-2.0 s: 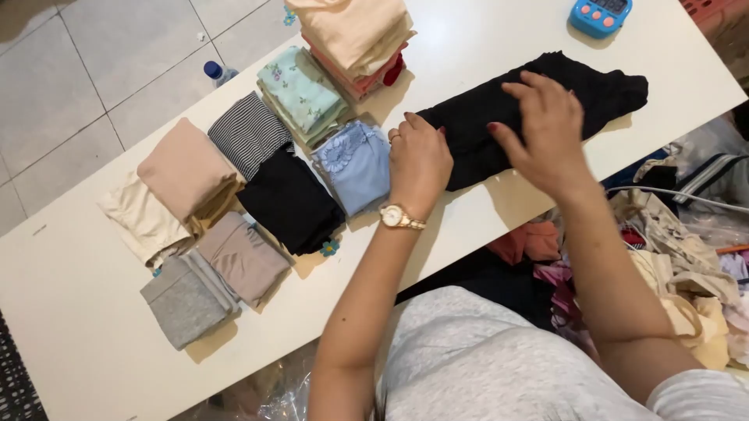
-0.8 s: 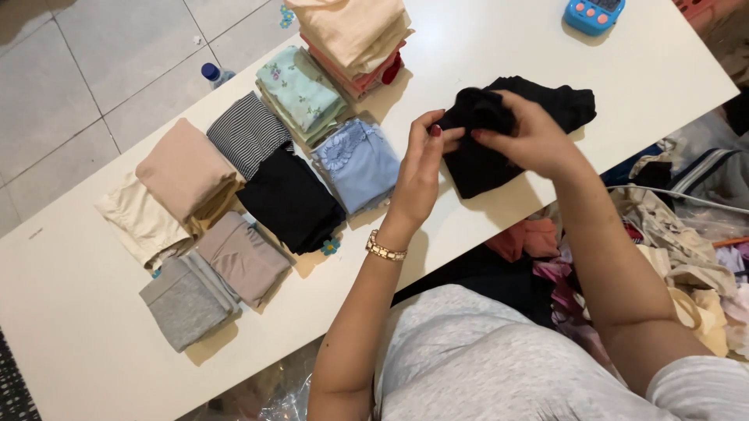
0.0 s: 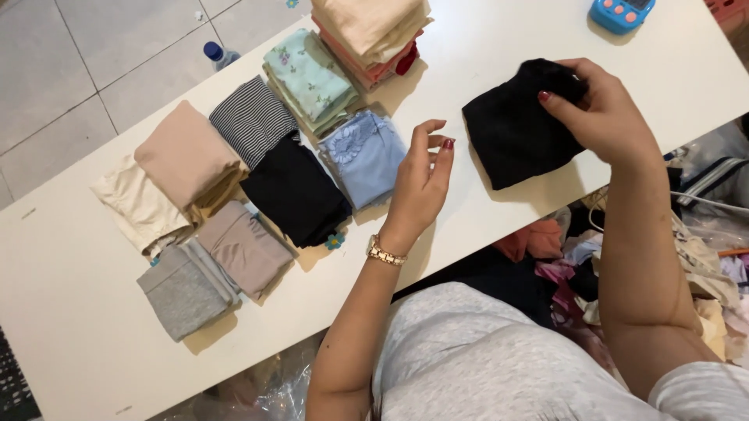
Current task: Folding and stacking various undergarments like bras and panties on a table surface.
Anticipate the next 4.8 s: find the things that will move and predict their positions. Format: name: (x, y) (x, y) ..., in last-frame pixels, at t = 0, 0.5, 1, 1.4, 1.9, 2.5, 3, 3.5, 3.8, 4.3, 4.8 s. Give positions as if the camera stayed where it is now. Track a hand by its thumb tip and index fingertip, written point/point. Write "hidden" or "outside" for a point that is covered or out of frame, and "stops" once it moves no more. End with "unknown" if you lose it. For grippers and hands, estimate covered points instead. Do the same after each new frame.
black panties: (523, 126) (511, 132) (514, 125) (526, 116) (524, 126) (512, 139) (515, 157) (508, 168) (505, 164) (501, 158) (505, 172)
left hand: (448, 146)/(447, 127) (414, 143)/(416, 126) (446, 156)/(442, 133) (454, 148)/(473, 136) (468, 155)/(483, 148) (487, 192)/(482, 132) (479, 174)/(489, 145) (479, 158)/(468, 134) (469, 153)/(458, 131) (465, 147)/(450, 121) (380, 253)/(376, 228)
right hand: (546, 95)/(544, 74) (483, 136)/(489, 99) (488, 133)/(502, 88) (481, 167)/(498, 116) (471, 205)/(501, 137) (534, 183)/(528, 161) (556, 166)/(559, 137) (551, 153)/(568, 128) (553, 138)/(578, 111) (529, 131)/(533, 103) (495, 168)/(510, 152)

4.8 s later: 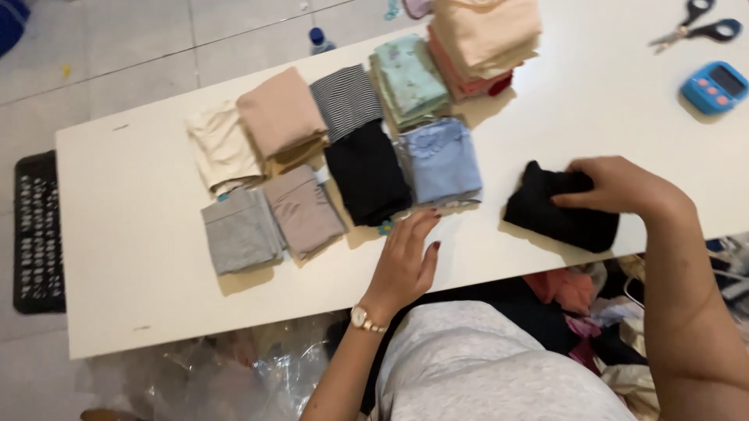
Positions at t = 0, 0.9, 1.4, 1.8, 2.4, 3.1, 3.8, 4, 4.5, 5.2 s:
black panties: (559, 210) (452, 170) (378, 165) (363, 169) (364, 168) (354, 171) stops
left hand: (434, 244)/(438, 220) (351, 267)/(346, 250) (344, 265)/(337, 248) (349, 206)/(332, 182) (367, 219)/(339, 175) (503, 257)/(507, 239) (511, 253)/(526, 237) (512, 250)/(519, 236) (507, 243)/(515, 231) (503, 245)/(513, 236)
right hand: (555, 202)/(571, 192) (455, 170)/(461, 155) (386, 155)/(391, 142) (362, 161)/(380, 143) (376, 168)/(373, 137) (733, 198)/outside (634, 278)/(646, 281) (628, 243)/(636, 242) (680, 258)/(697, 265) outside

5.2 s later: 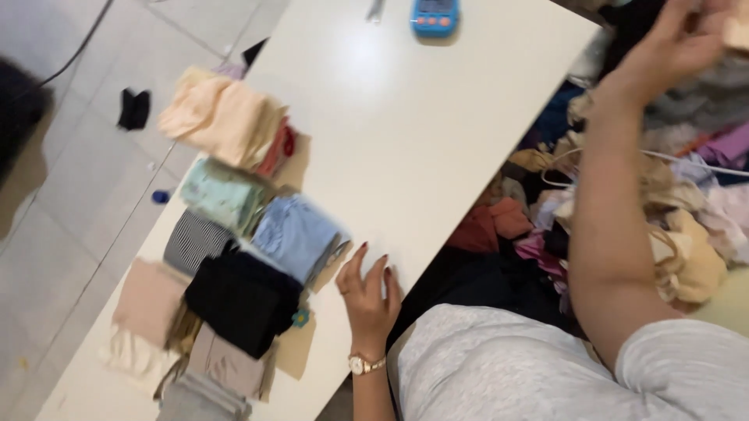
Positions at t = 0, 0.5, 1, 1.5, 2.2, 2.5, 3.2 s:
black string panties with flower tag: hidden (379, 159) (360, 249) (390, 235) (365, 191) (364, 179) (375, 187)
left hand: (386, 269)/(386, 258) (339, 290)/(269, 257) (287, 243)/(285, 233) (375, 243)/(345, 209) (306, 205)/(273, 188) (411, 214)/(379, 180) (305, 187)/(295, 183)
right hand: outside (388, 81)/(404, 63) (367, 149)/(345, 152) (383, 203)/(354, 175) (409, 114)/(399, 85) (369, 164)/(368, 125) (388, 101)/(391, 98)

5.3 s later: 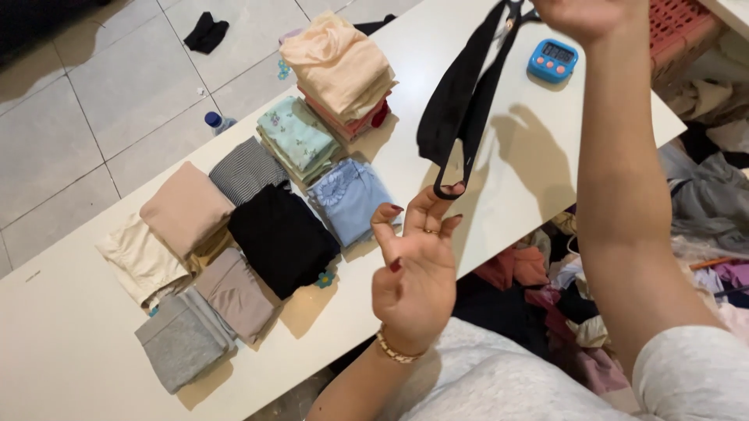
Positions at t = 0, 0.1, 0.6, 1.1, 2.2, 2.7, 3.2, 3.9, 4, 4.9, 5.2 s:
black string panties with flower tag: (462, 99) (466, 102) (491, 157) (482, 149) (481, 175) (486, 181) (489, 172) (487, 154) (488, 155) (484, 132) (496, 134)
left hand: (404, 267)/(397, 216) (395, 256)/(395, 211) (361, 180)/(366, 164) (472, 204)/(464, 174) (459, 188)/(447, 168) (469, 199)/(472, 182) (468, 191)/(447, 155) (458, 189)/(459, 170) (453, 188)/(460, 170) (437, 174)/(448, 159) (421, 136)/(436, 115)

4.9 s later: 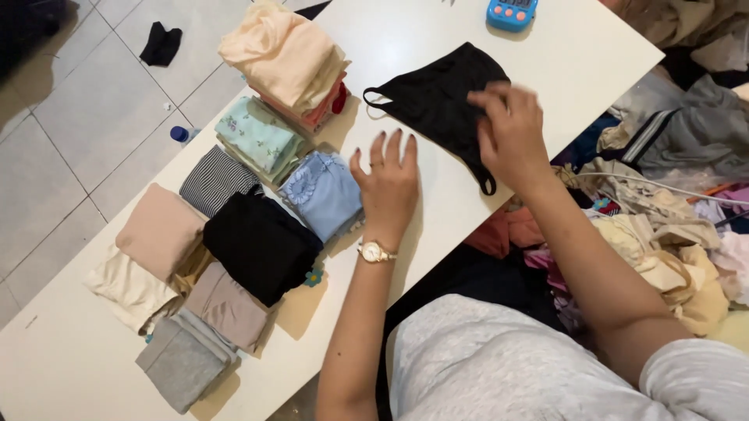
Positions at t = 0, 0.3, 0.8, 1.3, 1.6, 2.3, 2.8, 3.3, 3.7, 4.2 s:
black string panties with flower tag: (445, 103) (459, 103) (468, 111) (460, 65) (442, 78) (451, 100) (449, 104) (491, 48) (482, 7) (437, 92)
left hand: (404, 156)/(412, 138) (383, 118)/(394, 94) (403, 105)/(394, 93) (378, 90)/(382, 60) (396, 153)/(394, 135) (390, 184)/(419, 163) (414, 155)/(431, 154) (418, 127)/(458, 103) (399, 54)/(403, 38) (383, 129)/(390, 118)
right hand: (483, 128)/(470, 101) (478, 173)/(474, 146) (560, 70)/(540, 71) outside (528, 75)/(514, 64) (537, 93)/(527, 96) (488, 129)/(489, 77) outside outside (504, 68)/(492, 54)

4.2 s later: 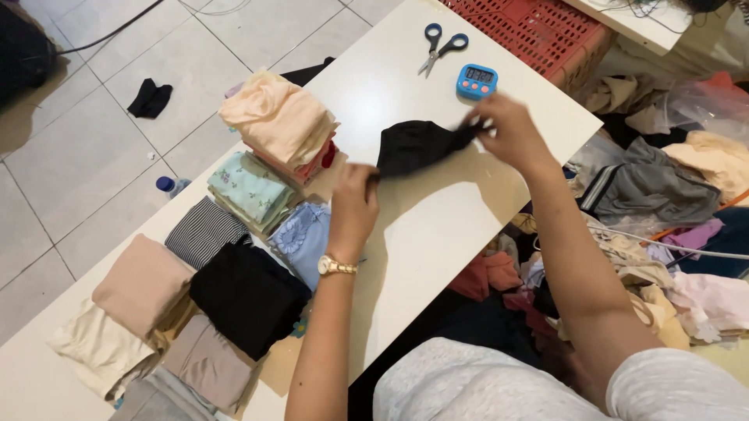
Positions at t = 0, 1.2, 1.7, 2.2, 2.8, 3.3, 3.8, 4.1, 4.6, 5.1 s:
black string panties with flower tag: (419, 147) (400, 167) (414, 181) (403, 190) (409, 203) (401, 202) (403, 199) (407, 198) (406, 179) (419, 175)
left hand: (372, 180)/(378, 170) (406, 231)/(415, 188) (450, 237)/(453, 228) (388, 232)/(404, 218) (383, 230)/(386, 210) (368, 204)/(357, 176) (365, 185)/(359, 180) (367, 183)/(360, 180) (372, 164)/(366, 163) (393, 204)/(397, 196)
right hand: (477, 128)/(466, 116) (444, 234)/(439, 213) (466, 225)/(447, 205) (438, 235)/(423, 201) (448, 210)/(438, 203) (443, 205)/(433, 184) (436, 196)/(430, 178) (438, 196)/(439, 170) (449, 171)/(453, 159) (467, 156)/(462, 155)

